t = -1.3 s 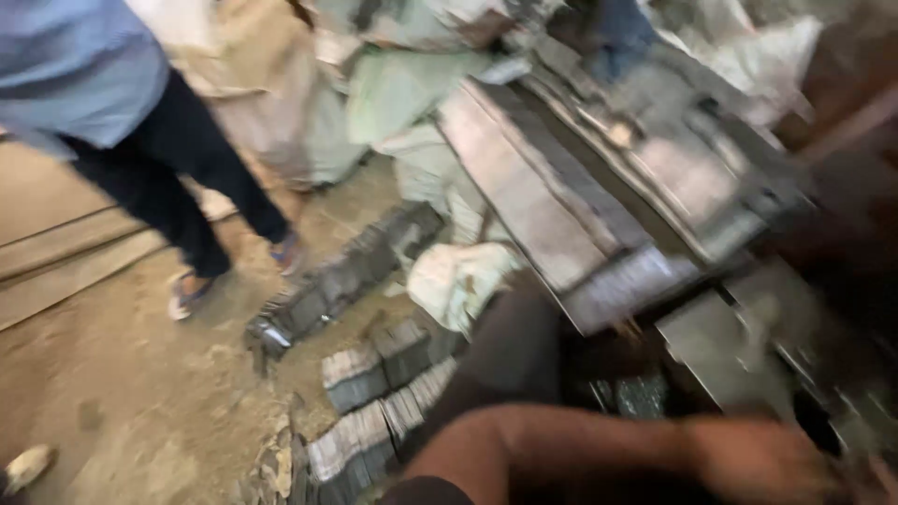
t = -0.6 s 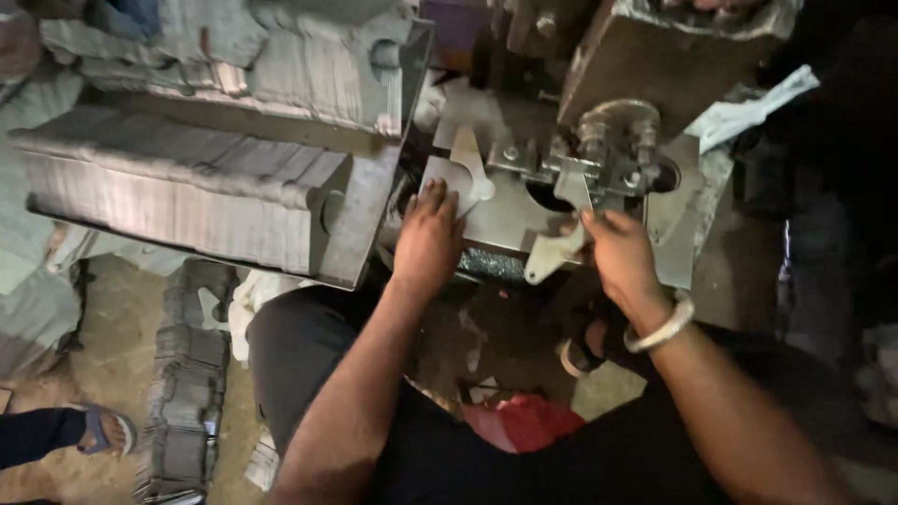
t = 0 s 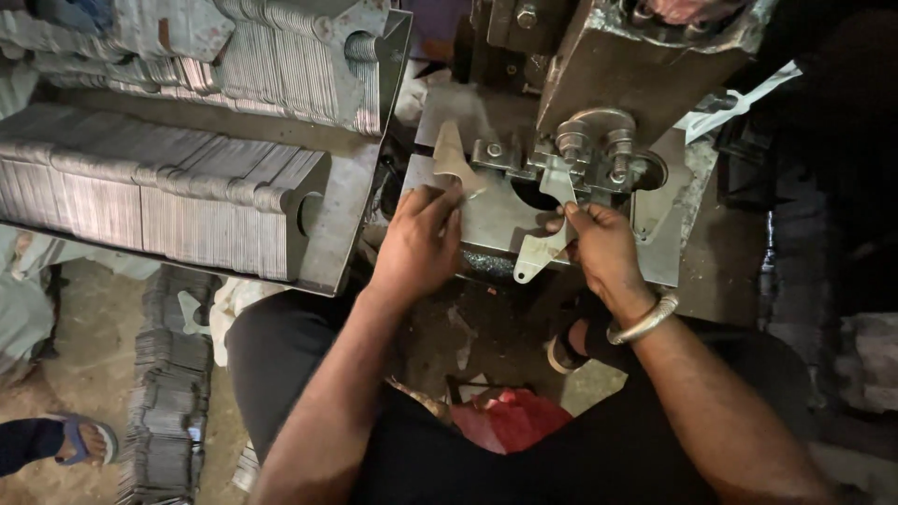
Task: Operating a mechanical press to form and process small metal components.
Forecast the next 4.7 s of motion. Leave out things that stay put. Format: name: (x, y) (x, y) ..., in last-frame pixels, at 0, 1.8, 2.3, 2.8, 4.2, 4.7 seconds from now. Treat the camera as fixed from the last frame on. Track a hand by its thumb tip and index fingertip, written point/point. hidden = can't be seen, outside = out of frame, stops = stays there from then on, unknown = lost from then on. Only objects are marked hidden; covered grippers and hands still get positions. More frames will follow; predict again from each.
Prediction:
flat notched metal plate: (557, 231) hidden hidden hidden (556, 267) (553, 278)
flat notched metal plate: (455, 159) (455, 159) (455, 159) (455, 159) (455, 159) (478, 211)
left hand: (454, 212)/(455, 186) (330, 197)/(315, 174) outside (27, 322)/(52, 299) (433, 251)/(435, 222) (461, 261)/(469, 232)

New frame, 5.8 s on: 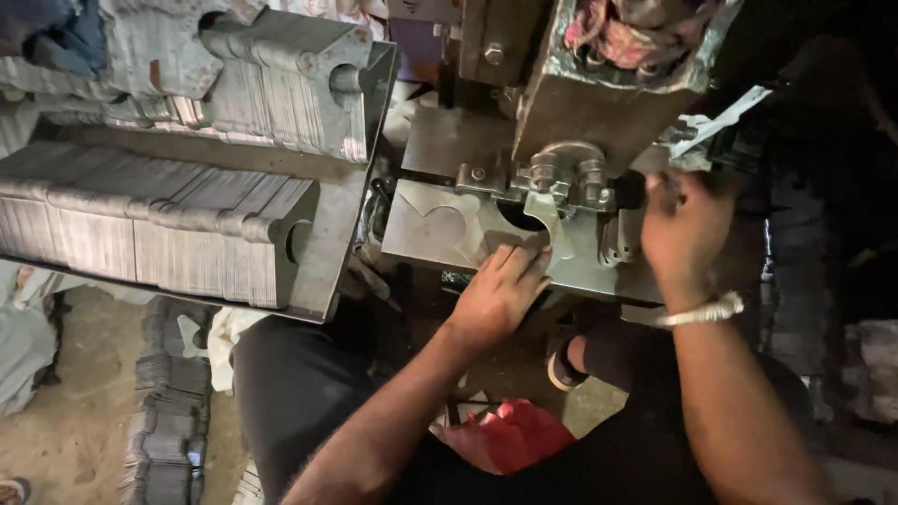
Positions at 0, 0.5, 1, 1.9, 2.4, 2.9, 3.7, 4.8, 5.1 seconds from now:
flat notched metal plate: (549, 222) (533, 266) (539, 236) (616, 252) (645, 214) (646, 203) (646, 203) hidden hidden
flat notched metal plate: (456, 210) (456, 210) (456, 210) (553, 241) (552, 219) (550, 216) (536, 238) (647, 212) (647, 208)
left hand: (545, 286)/(548, 247) (530, 292)/(531, 255) (479, 284)/(479, 250) (517, 293)/(527, 251) (536, 284)/(541, 251) (544, 283)/(552, 251) (455, 235)/(458, 235) (480, 258)/(476, 256) (444, 238)/(443, 232)
right hand: (646, 184)/(654, 175) (556, 276)/(540, 247) (551, 216)/(538, 226) (631, 238)/(621, 242) (668, 179)/(673, 174) (588, 250)/(579, 219) (548, 213)/(539, 226) (671, 175)/(680, 171) (700, 175)/(703, 179)

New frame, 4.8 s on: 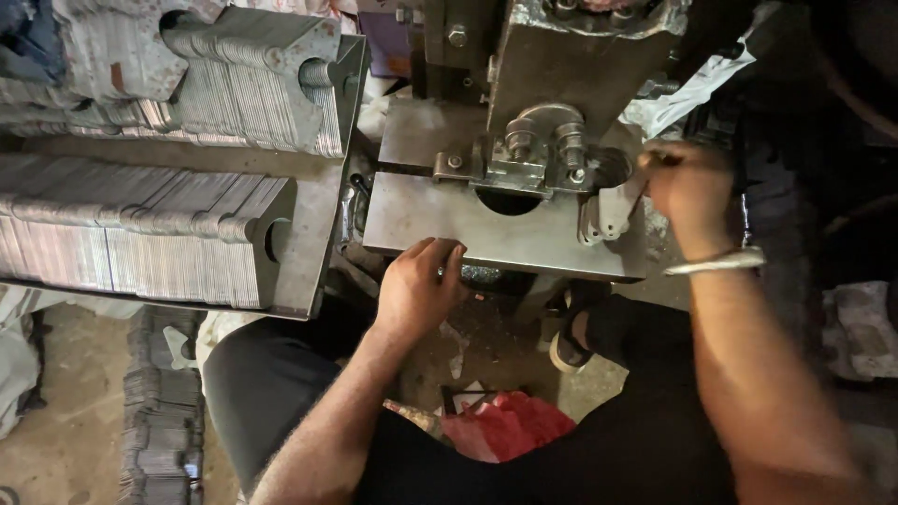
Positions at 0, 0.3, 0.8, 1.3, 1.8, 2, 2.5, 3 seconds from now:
stack of punched metal plates: (612, 205) (612, 205) (653, 176) (685, 177) (669, 205) (663, 211) (657, 199) (645, 191)
left hand: (460, 252)/(456, 250) (420, 233)/(419, 228) (666, 204)/(650, 145) (628, 207)/(643, 172) (638, 191)/(630, 160) (630, 188)/(625, 168) (629, 189)/(628, 173) (584, 167)/(577, 161)
right hand: (644, 155)/(654, 150) (673, 153)/(677, 157) (660, 180)/(648, 192) (669, 160)/(638, 193) (670, 176)/(656, 168) (648, 208)/(647, 174) (634, 197)/(637, 169) (605, 186)/(639, 202)

